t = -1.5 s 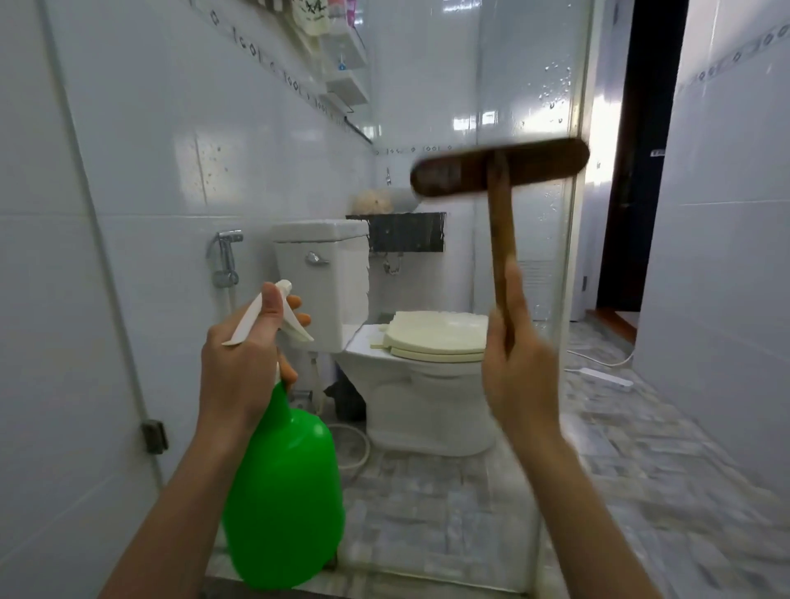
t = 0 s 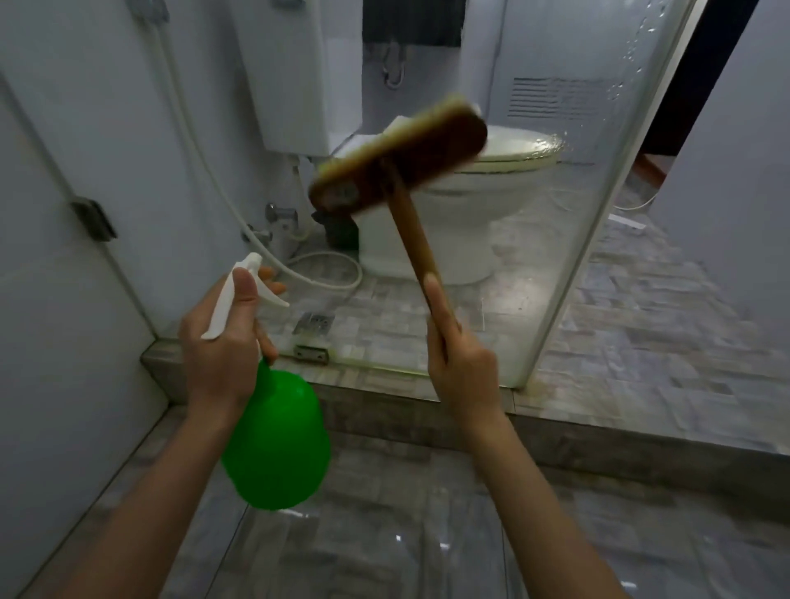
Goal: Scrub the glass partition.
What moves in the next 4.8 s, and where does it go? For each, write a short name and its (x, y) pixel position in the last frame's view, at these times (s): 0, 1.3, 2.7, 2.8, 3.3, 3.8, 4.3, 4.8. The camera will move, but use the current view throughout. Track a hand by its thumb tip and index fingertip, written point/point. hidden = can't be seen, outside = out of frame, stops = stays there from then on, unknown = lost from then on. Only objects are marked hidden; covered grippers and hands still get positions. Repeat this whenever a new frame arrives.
green spray bottle: (274, 420) (51, 462) (107, 477) (119, 471) (203, 455) (228, 462) (271, 456) (284, 448)
wooden scrub brush: (401, 185) (132, 149) (306, 349) (248, 343) (400, 373) (384, 362) (419, 364) (419, 340)
left hand: (232, 265)/(273, 273) outside (16, 346)/(76, 337) (33, 342)/(87, 332) (142, 323)/(181, 318) (180, 316)/(213, 314) (230, 312)/(262, 312) (247, 308)/(281, 311)
right hand: (434, 317)/(444, 275) (232, 272)/(185, 205) (369, 479)/(334, 393) (319, 430)/(273, 376) (417, 491)/(412, 430) (449, 474)/(424, 407) (499, 472)/(472, 414) (481, 438)/(474, 391)

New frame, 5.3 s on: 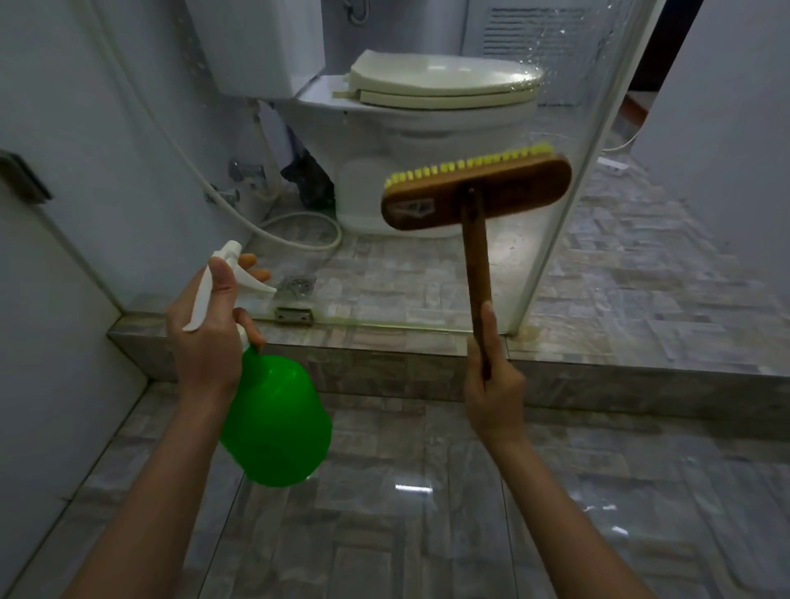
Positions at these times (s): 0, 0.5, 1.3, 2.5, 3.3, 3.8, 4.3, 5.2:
green spray bottle: (274, 403) (259, 400) (152, 439) outside (157, 462) (183, 461) (201, 449) (174, 464)
wooden scrub brush: (474, 212) (519, 99) (346, 150) (21, 32) (327, 286) (439, 348) (431, 359) (359, 341)
left hand: (210, 256)/(247, 254) (180, 230)/(232, 223) (50, 260)/(100, 246) outside (71, 299)/(117, 284) (108, 295)/(162, 291) (126, 295)/(171, 287) (103, 359)/(138, 343)
right hand: (471, 341)/(490, 299) (495, 271)/(525, 220) (377, 297)/(385, 244) (211, 226)/(184, 159) (378, 396)/(373, 347) (444, 454)/(449, 410) (437, 458)/(450, 414) (350, 442)/(365, 396)

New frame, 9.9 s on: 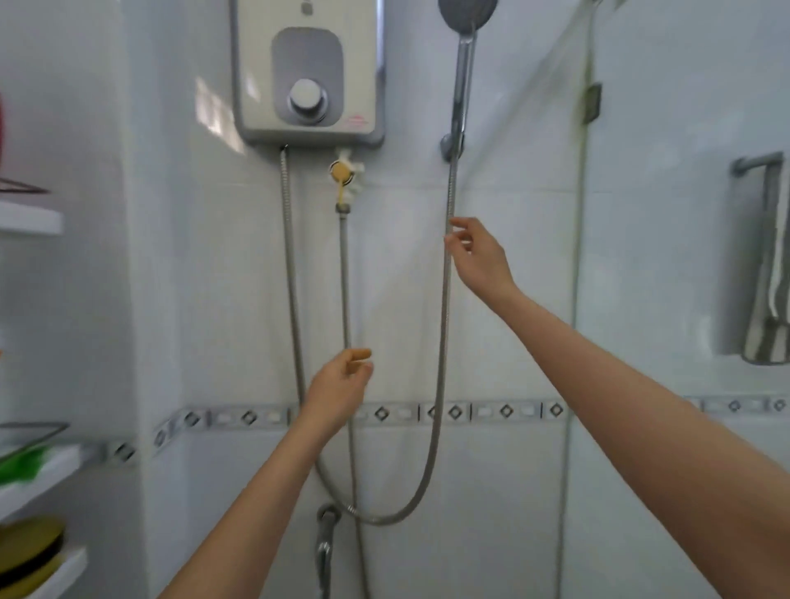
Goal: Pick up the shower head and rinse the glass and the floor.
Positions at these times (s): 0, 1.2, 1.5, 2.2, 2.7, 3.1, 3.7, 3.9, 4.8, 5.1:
chrome shower head: (464, 56) (487, 138) (488, 309) (506, 450) (514, 465) (541, 459) (600, 330) (623, 245) (565, 56) (573, 26)
flexible metal shower hose: (377, 520) (471, 357) (526, 554) outside outside outside (501, 465) (509, 411) (529, 354) (532, 354)
chrome faucet lever: (325, 556) hidden hidden (325, 531) (333, 553) stops
left hand: (369, 365)/(374, 358) (440, 323)/(445, 334) (411, 385)/(416, 400) (331, 532)/(326, 555) (330, 584)/(342, 579) outside (505, 466)/(508, 470) (502, 402)/(508, 405) (506, 334)/(509, 332) (506, 335)/(505, 327)
right hand: (448, 235)/(448, 223) (495, 181)/(491, 183) (510, 350)/(508, 363) (531, 486)/(525, 502) (550, 503)/(530, 517) (586, 503)/(561, 514) (643, 372)/(645, 375) (668, 289)/(669, 294) (604, 78)/(609, 91) (614, 41)/(619, 56)

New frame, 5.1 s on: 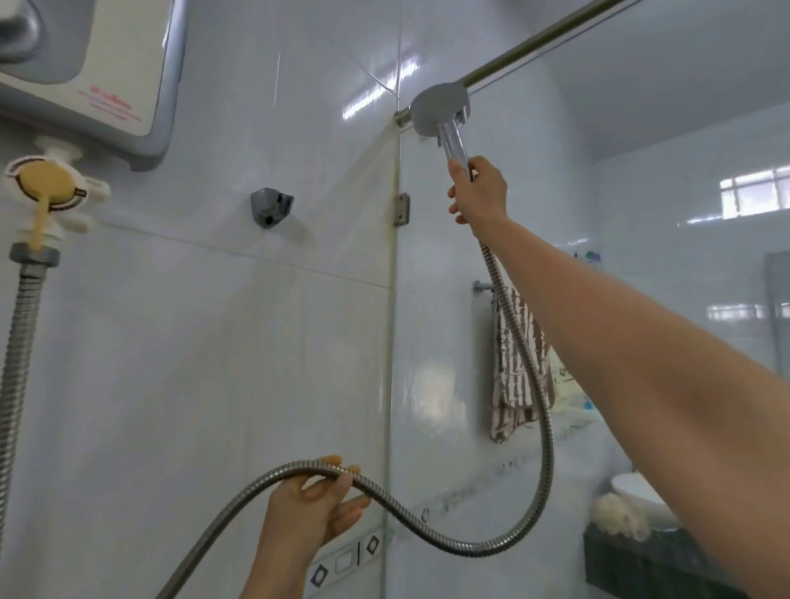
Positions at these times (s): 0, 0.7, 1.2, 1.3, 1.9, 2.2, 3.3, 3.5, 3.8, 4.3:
chrome shower head: (447, 130) (685, 46) outside outside outside outside outside outside (700, 213) (564, 326)
flexible metal shower hose: (358, 482) (531, 596) outside outside outside hidden outside outside outside outside
left hand: (351, 474)/(346, 461) (536, 590)/(518, 568) outside outside outside unknown
right hand: (456, 162)/(456, 176) (694, 92)/(673, 122) outside outside outside outside outside outside (715, 273)/(695, 287) (577, 387)/(573, 398)

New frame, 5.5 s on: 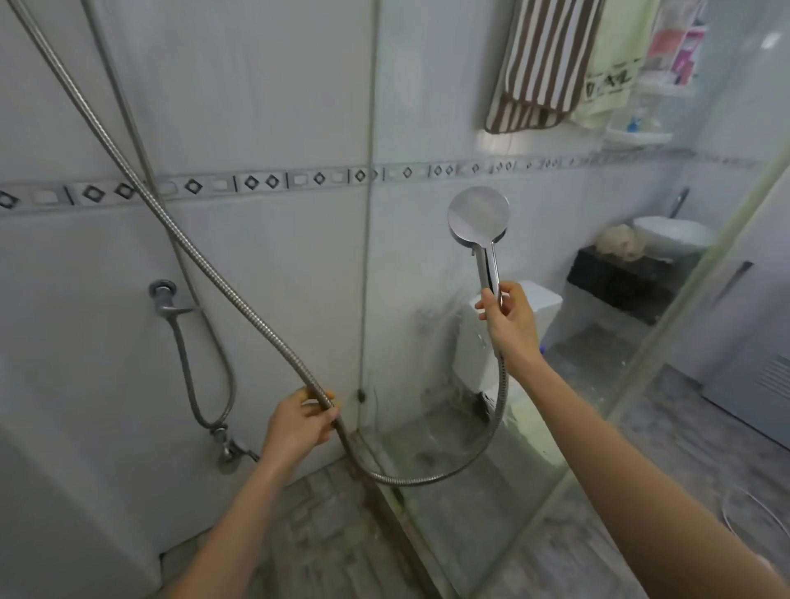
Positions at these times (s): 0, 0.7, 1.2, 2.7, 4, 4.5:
chrome shower head: (484, 245) (575, 392) (564, 481) (430, 481) outside outside
flexible metal shower hose: (309, 380) (320, 444) (323, 503) (286, 539) outside outside
left hand: (334, 410)/(333, 399) (340, 462)/(339, 459) (348, 534)/(348, 528) (310, 555)/(309, 549) outside outside
right hand: (485, 289)/(487, 292) (575, 451)/(575, 446) (568, 549)/(569, 539) (410, 518)/(414, 512) outside outside

